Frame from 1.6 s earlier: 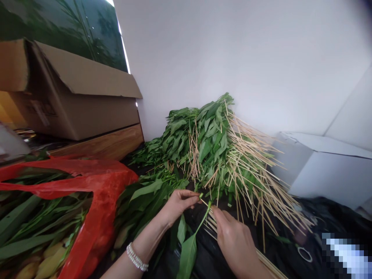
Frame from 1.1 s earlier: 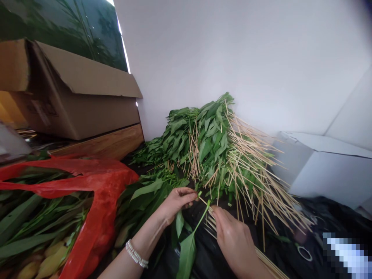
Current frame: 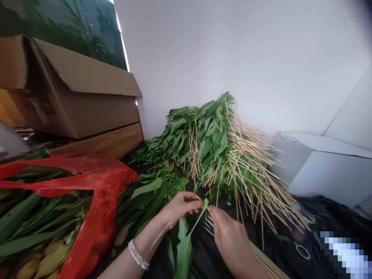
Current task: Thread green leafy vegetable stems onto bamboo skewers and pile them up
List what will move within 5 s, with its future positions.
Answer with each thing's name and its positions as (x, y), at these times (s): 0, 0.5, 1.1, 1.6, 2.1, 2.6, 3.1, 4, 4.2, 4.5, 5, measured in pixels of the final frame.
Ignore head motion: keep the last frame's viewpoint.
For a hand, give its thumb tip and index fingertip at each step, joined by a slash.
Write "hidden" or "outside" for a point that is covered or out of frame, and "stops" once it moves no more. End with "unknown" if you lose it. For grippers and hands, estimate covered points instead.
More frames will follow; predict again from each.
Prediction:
bamboo skewer with leafy stems: (207, 204) (197, 218) (196, 217) (199, 211) (197, 207) (204, 199) (205, 198) (206, 199) (205, 198) (205, 199) (203, 201)
green leafy stem: (184, 222) (170, 229) (170, 227) (172, 231) (178, 224) (185, 206) (180, 208) hidden hidden hidden hidden
green leafy stem: hidden hidden (180, 194) (185, 199) (184, 195) (178, 205) (174, 211) (174, 218) (173, 218) (174, 220) (175, 225)
left hand: (205, 202)/(204, 204) (182, 184)/(183, 185) (188, 186)/(185, 184) (192, 185)/(192, 180) (197, 191)/(196, 184) (194, 186)/(192, 180) (192, 189)/(192, 183) (193, 191)/(194, 187) (193, 191)/(193, 187) (196, 194)/(195, 190) (200, 201)/(199, 196)
right hand: (220, 217)/(209, 212) (211, 227)/(206, 235) (212, 227)/(206, 231) (211, 223)/(208, 226) (212, 222)/(202, 206) (222, 214)/(211, 208) (225, 216)/(211, 201) (226, 217)/(211, 202) (225, 216)/(211, 202) (223, 217)/(210, 203) (220, 218)/(208, 205)

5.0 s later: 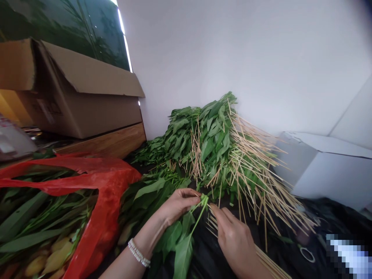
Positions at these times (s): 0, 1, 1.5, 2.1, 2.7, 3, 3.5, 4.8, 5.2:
bamboo skewer with leafy stems: (205, 201) (190, 225) (191, 222) (200, 202) (201, 200) stops
green leafy stem: hidden (177, 186) (179, 189) (185, 183) (186, 190) (186, 191) (187, 192) stops
left hand: (202, 202)/(201, 197) (177, 188)/(178, 184) (177, 194)/(178, 193) (186, 181)/(186, 179) (191, 185)/(189, 182) (195, 193)/(194, 186) (194, 189)/(193, 187) (195, 190)/(195, 188) (193, 191)/(192, 191)
right hand: (222, 218)/(210, 206) (210, 232)/(209, 243) (210, 231)/(208, 240) (217, 217)/(209, 213) (219, 216)/(210, 210) stops

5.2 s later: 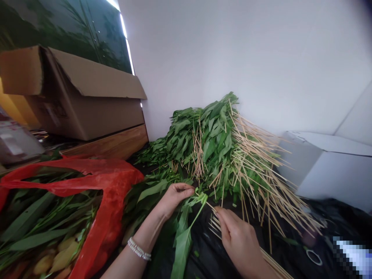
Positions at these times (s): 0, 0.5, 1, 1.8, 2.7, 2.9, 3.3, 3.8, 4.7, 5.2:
bamboo skewer with leafy stems: (205, 200) (204, 200) (205, 201) (209, 206) (199, 230) (199, 228) (203, 219) (209, 207) (211, 204) (212, 203)
green leafy stem: (189, 195) (192, 195) (193, 199) (197, 205) hidden hidden hidden hidden hidden hidden
green leafy stem: hidden hidden hidden hidden (189, 189) (189, 184) (186, 185) (188, 182) (193, 192) (194, 189)
left hand: (196, 191)/(195, 191) (200, 194)/(200, 191) (204, 200)/(203, 200) (208, 209)/(209, 206) (187, 191)/(188, 192) (182, 193)/(188, 187) (185, 193)/(191, 178) (193, 187)/(195, 179) (195, 188)/(197, 189) (196, 189)/(197, 188)
right hand: (224, 217)/(213, 210) (223, 217)/(213, 211) (224, 218)/(212, 211) (220, 218)/(208, 210) (214, 236)/(205, 241) (213, 235)/(204, 236) (215, 229)/(208, 232) (221, 220)/(212, 215) (223, 216)/(213, 210) (224, 216)/(215, 210)

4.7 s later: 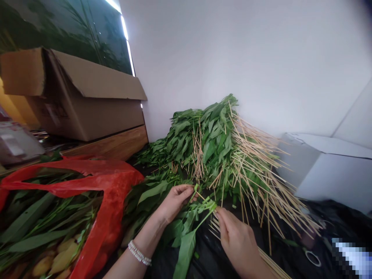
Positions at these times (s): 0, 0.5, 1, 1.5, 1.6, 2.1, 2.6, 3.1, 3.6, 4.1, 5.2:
bamboo skewer with leafy stems: (212, 205) (212, 205) (212, 205) (212, 206) (212, 206) (211, 206) (211, 207) (211, 210) (204, 214) (193, 235) (206, 210)
green leafy stem: (193, 193) (195, 191) (194, 190) (196, 191) (196, 191) (196, 192) (197, 193) (197, 196) (192, 207) hidden hidden
green leafy stem: hidden hidden hidden hidden hidden hidden hidden hidden hidden (178, 188) (188, 186)
left hand: (195, 190)/(197, 190) (196, 191)/(197, 190) (197, 192)/(199, 190) (199, 193)/(199, 195) (200, 194)/(200, 197) (196, 192)/(196, 192) (197, 195)/(196, 195) (197, 197)/(198, 197) (185, 181)/(190, 186) (177, 191)/(182, 185) (188, 182)/(188, 179)
right hand: (223, 217)/(213, 211) (224, 217)/(215, 211) (224, 217)/(214, 211) (224, 218)/(214, 211) (224, 217)/(215, 211) (223, 218)/(213, 212) (222, 219)/(213, 215) (221, 218)/(213, 217) (215, 223)/(211, 232) (208, 240)/(205, 249) (217, 220)/(210, 221)

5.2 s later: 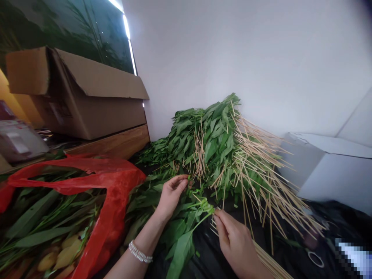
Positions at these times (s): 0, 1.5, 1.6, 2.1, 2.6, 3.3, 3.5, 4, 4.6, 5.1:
bamboo skewer with leafy stems: (208, 208) (210, 205) (210, 205) (210, 205) (210, 205) (210, 204) (210, 204) (210, 204) (210, 206) (204, 198)
green leafy stem: (189, 184) (195, 174) (194, 174) (185, 175) (186, 179) (190, 181) (190, 181) (193, 181) (198, 185) (193, 179)
left hand: (190, 181)/(189, 178) (187, 182)/(184, 168) (187, 181)/(185, 169) (184, 179)/(180, 170) (194, 188)/(194, 184) (197, 192)/(197, 187) (197, 192)/(197, 188) (200, 193)/(200, 191) (202, 197)/(201, 198) (198, 194)/(198, 189)
right hand: (218, 219)/(212, 220) (220, 216)/(215, 216) (221, 216)/(214, 216) (221, 216)/(214, 216) (221, 215)/(214, 215) (221, 216)/(214, 215) (221, 216)/(213, 216) (221, 215)/(214, 215) (221, 217)/(213, 217) (221, 216)/(213, 211)

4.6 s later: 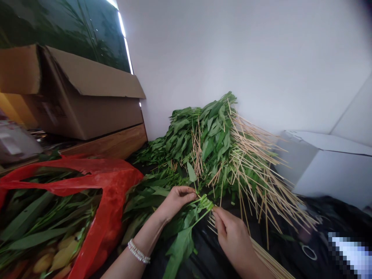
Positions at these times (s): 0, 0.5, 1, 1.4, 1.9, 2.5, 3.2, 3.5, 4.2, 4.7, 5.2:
bamboo skewer with leafy stems: (207, 204) (201, 196) (203, 194) (190, 234) (188, 237) (197, 208) (203, 197) stops
green leafy stem: (195, 184) (190, 177) (192, 184) hidden hidden hidden hidden hidden hidden hidden hidden
green leafy stem: hidden hidden hidden hidden (192, 197) (180, 177) (189, 186) stops
left hand: (199, 196)/(198, 196) (195, 192)/(195, 187) (190, 185)/(192, 199) (179, 177)/(182, 185) (195, 195)/(193, 196) (181, 177)/(183, 177) (189, 184)/(192, 183) (190, 185)/(194, 183) (189, 183)/(189, 183) (190, 184)/(190, 184) (191, 186)/(190, 187)
right hand: (218, 214)/(210, 215) (218, 213)/(210, 208) (221, 211)/(215, 213) (208, 236)/(212, 245) (205, 237)/(209, 248) (213, 221)/(208, 226) (219, 213)/(211, 208) stops

